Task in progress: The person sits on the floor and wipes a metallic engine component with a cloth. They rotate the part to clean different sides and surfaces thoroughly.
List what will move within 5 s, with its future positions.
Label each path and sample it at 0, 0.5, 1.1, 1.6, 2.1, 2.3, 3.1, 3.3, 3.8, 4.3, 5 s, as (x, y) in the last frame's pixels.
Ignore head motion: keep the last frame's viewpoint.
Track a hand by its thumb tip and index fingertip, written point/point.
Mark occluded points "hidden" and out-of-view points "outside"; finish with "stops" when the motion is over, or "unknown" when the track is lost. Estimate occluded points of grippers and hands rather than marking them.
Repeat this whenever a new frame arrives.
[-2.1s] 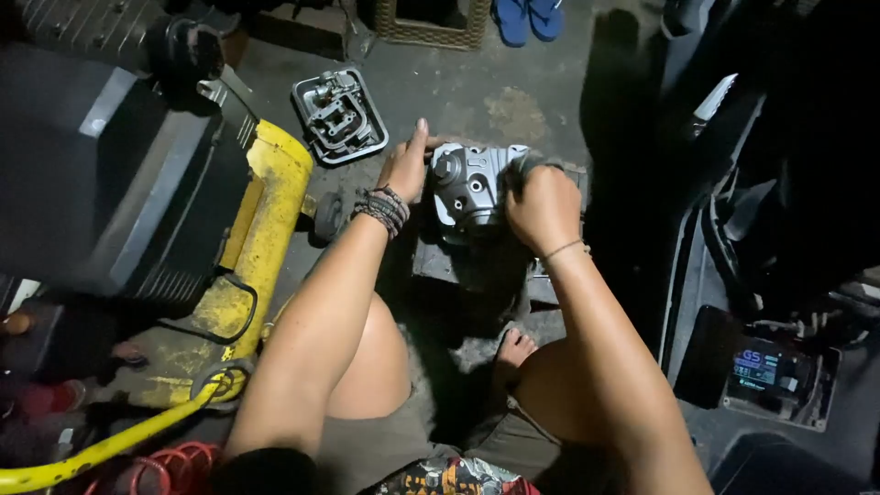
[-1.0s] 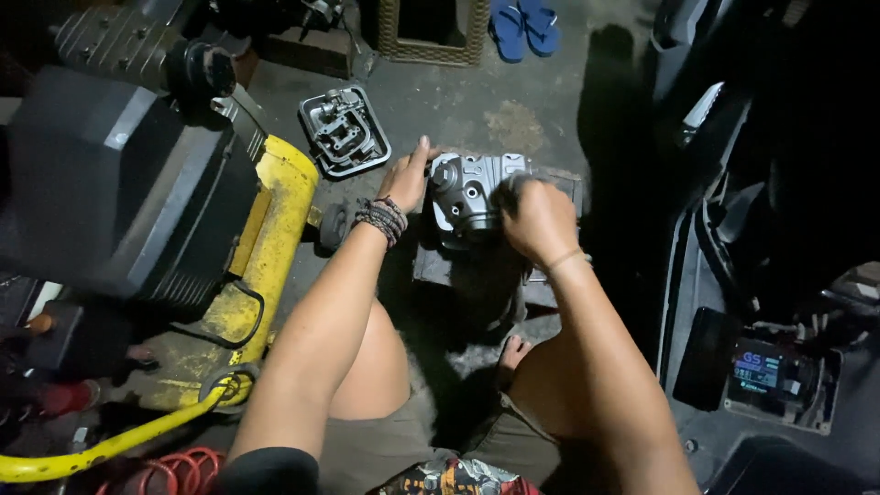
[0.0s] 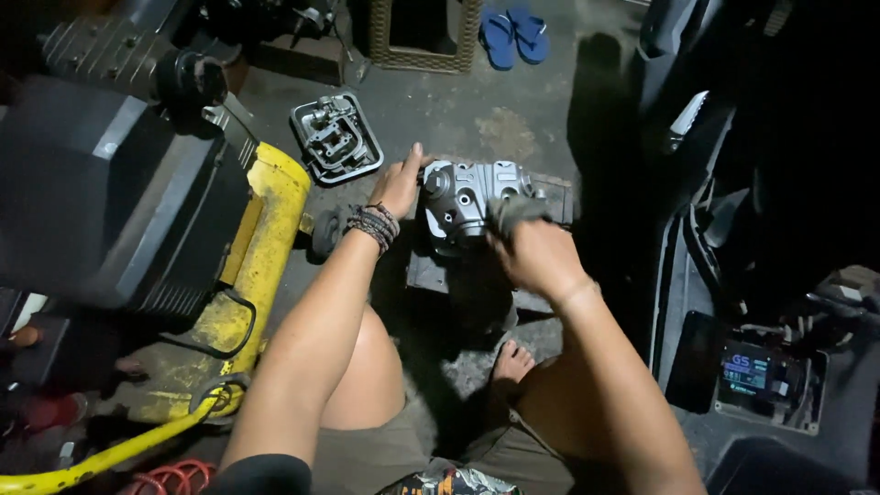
grey cloth rag: (518, 214) (512, 219) (510, 218) (518, 236) (505, 228) (504, 207) (495, 193) (501, 199) (500, 214) stops
right hand: (489, 247)/(520, 258) (475, 255)/(497, 267) (483, 237)/(500, 256) (495, 268)/(506, 292) (473, 253)/(502, 280) (474, 227)/(486, 250) (475, 220)/(520, 217) (474, 229)/(524, 220) (469, 250)/(520, 242) (467, 261)/(520, 254) (470, 253)/(522, 251)

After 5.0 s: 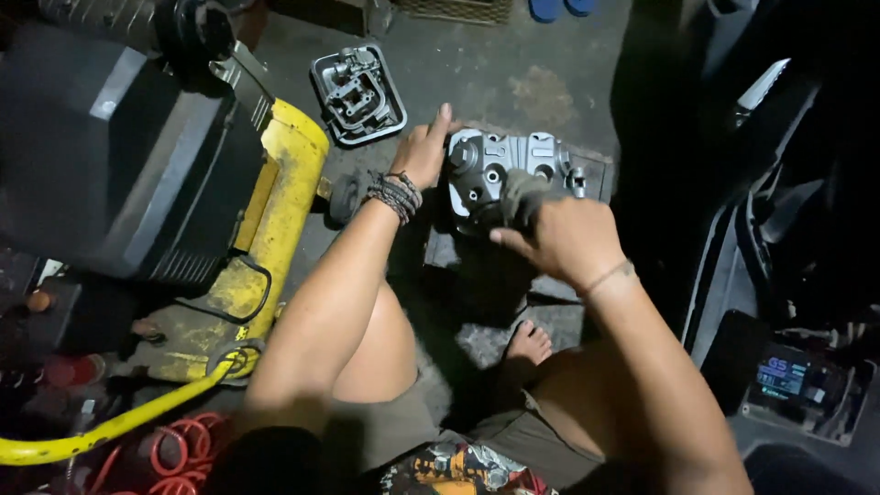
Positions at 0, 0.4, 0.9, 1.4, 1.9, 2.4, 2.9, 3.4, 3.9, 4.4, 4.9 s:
grey cloth rag: (525, 198) (522, 201) (516, 194) (516, 184) (518, 181) (518, 166) (522, 166) (517, 179) (518, 187) (515, 169) (520, 168)
right hand: (495, 233)/(551, 233) (494, 236)/(545, 241) (491, 225)/(540, 233) (489, 211)/(533, 216) (494, 205)/(538, 217) (493, 189)/(536, 196) (485, 190)/(533, 193) (489, 209)/(538, 212) (486, 215)/(544, 216) (475, 201)/(532, 199) (479, 205)/(533, 196)

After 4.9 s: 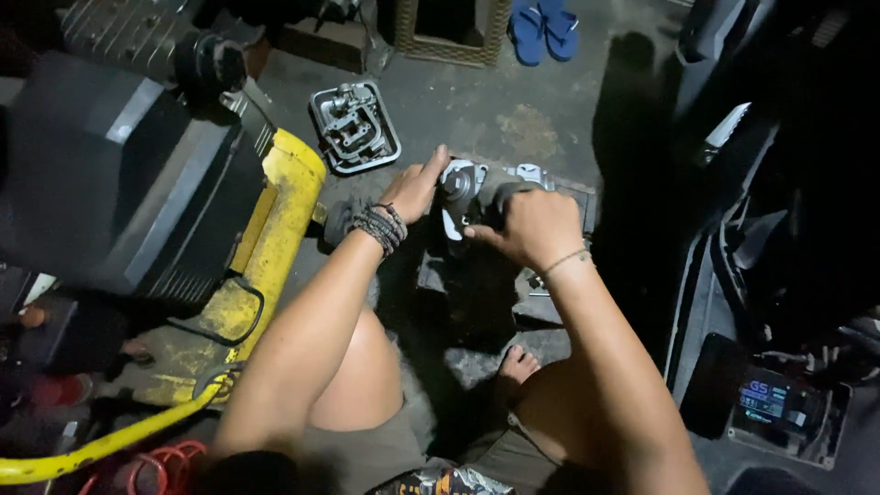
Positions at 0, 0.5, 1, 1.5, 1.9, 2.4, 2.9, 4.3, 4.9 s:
grey cloth rag: (507, 197) (504, 205) (500, 198) (511, 205) (506, 212) (509, 210) (514, 221) (519, 210) (515, 229)
left hand: (444, 146)/(449, 164) (443, 153)/(443, 174) (441, 165)/(444, 180) (419, 156)/(414, 178) (425, 157)/(419, 182) (424, 153)/(416, 181) (427, 152)/(419, 180) (421, 156)/(412, 192) (424, 154)/(405, 198)
right hand: (469, 231)/(520, 223) (471, 248)/(524, 238) (471, 230)/(519, 221) (475, 244)/(528, 235) (473, 242)/(522, 239) (474, 255)/(503, 235) (479, 254)/(494, 241) (488, 232)/(499, 230) (481, 267)/(497, 252)

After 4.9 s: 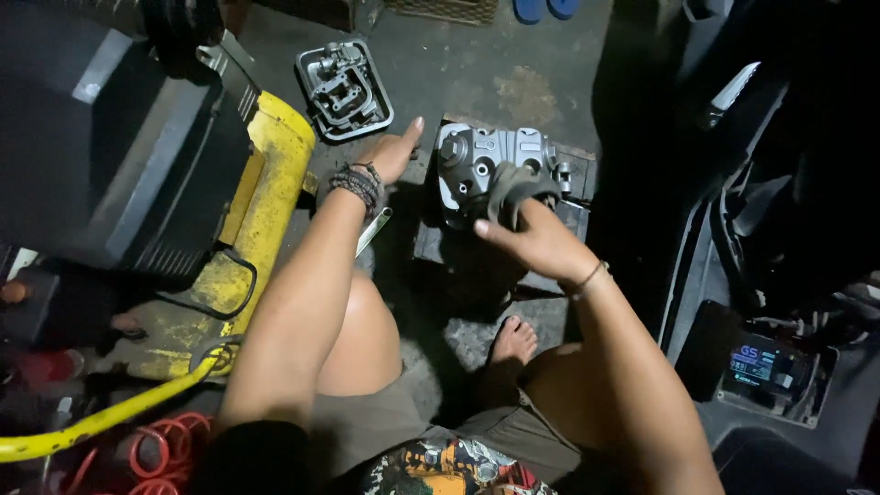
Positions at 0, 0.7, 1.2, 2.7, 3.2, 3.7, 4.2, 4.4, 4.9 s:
grey cloth rag: (516, 191) (514, 178) (502, 200) (505, 199) (500, 186) (495, 188) (486, 180) (489, 165) (507, 157)
left hand: (420, 115)/(402, 163) (419, 120)/(408, 163) (420, 121)/(412, 156) (419, 127)/(410, 163) (423, 122)/(411, 158) (413, 121)/(403, 162) (422, 124)/(410, 159) (420, 121)/(412, 156) (420, 116)/(415, 151)
right hand: (481, 231)/(497, 217) (475, 223)/(508, 222) (460, 249)/(501, 251) (467, 237)/(506, 251) (451, 209)/(489, 229) (455, 226)/(487, 221) (459, 212)/(487, 219) (485, 192)/(494, 204) (467, 200)/(511, 167)

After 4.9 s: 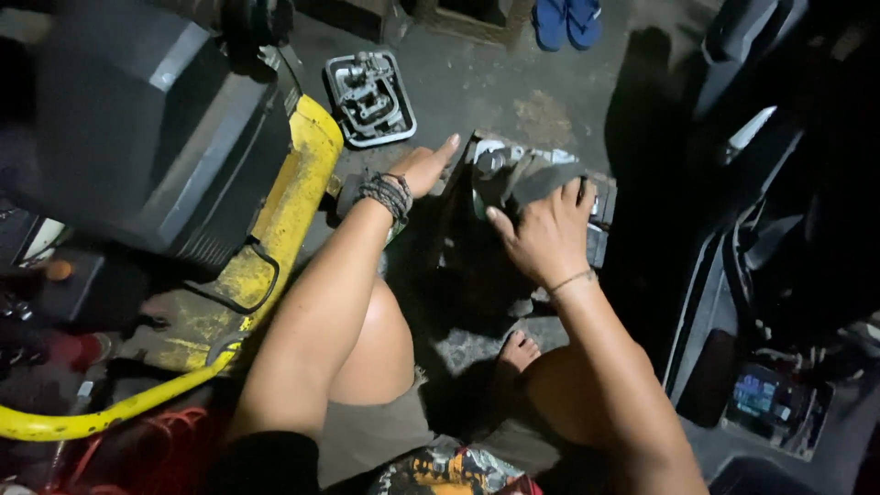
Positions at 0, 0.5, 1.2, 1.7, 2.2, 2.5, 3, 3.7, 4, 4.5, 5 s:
grey cloth rag: (536, 183) (566, 198) (552, 245) (554, 261) (536, 271) (546, 275) (544, 294) (535, 269) (533, 251) (524, 272) (507, 250)
left hand: (457, 136)/(444, 168) (453, 138)/(440, 172) (510, 161)/(513, 140) (527, 247)/(542, 233) (519, 264)/(542, 235) (505, 254)/(513, 241) (526, 232)/(530, 220) (532, 223)/(547, 194) (537, 223)/(553, 203) (516, 242)/(522, 227) (506, 219)/(518, 175)
right hand: (494, 221)/(539, 192) (522, 229)/(563, 230) (626, 177)/(605, 181) (618, 214)/(599, 225) (547, 274)/(547, 286) (586, 280)/(575, 279) (580, 312)/(586, 325) (607, 244)/(578, 240) (563, 258)/(575, 178) (547, 251)/(534, 252) (535, 273)/(518, 255)

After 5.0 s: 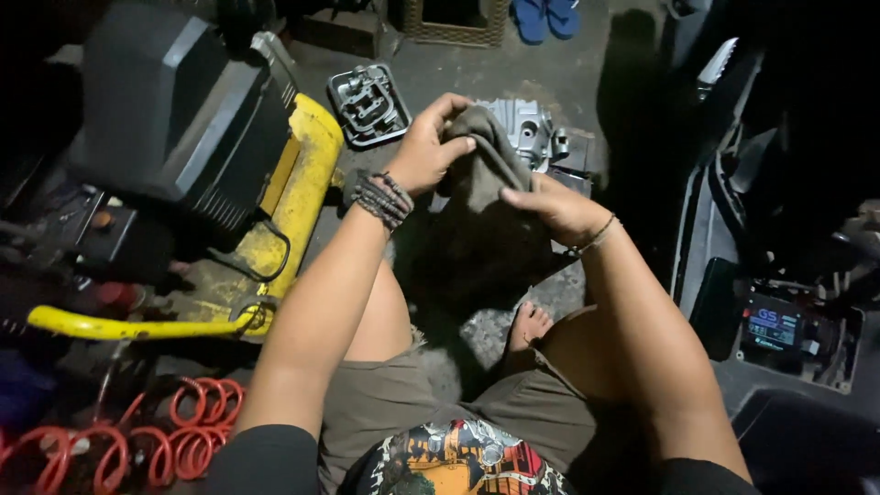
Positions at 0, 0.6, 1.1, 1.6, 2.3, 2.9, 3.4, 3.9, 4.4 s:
grey cloth rag: (481, 179) (584, 143) (524, 142) (516, 138) (507, 130) (509, 132) (508, 132) (509, 136) (503, 131)
left hand: (475, 149)/(479, 106) (545, 218)/(545, 181) (450, 120)/(445, 114) (464, 105)/(478, 110) (456, 115)/(463, 111) (449, 114)/(460, 109) (449, 112)/(458, 106) (452, 108)/(463, 101) (450, 114)/(453, 97)
right hand: (508, 195)/(494, 188) (555, 148)/(561, 129) (489, 176)/(506, 172) (482, 168)/(521, 188) (465, 150)/(497, 174) (464, 155)/(501, 178) (462, 154)/(495, 175) (465, 159)/(498, 180) (459, 155)/(494, 174)

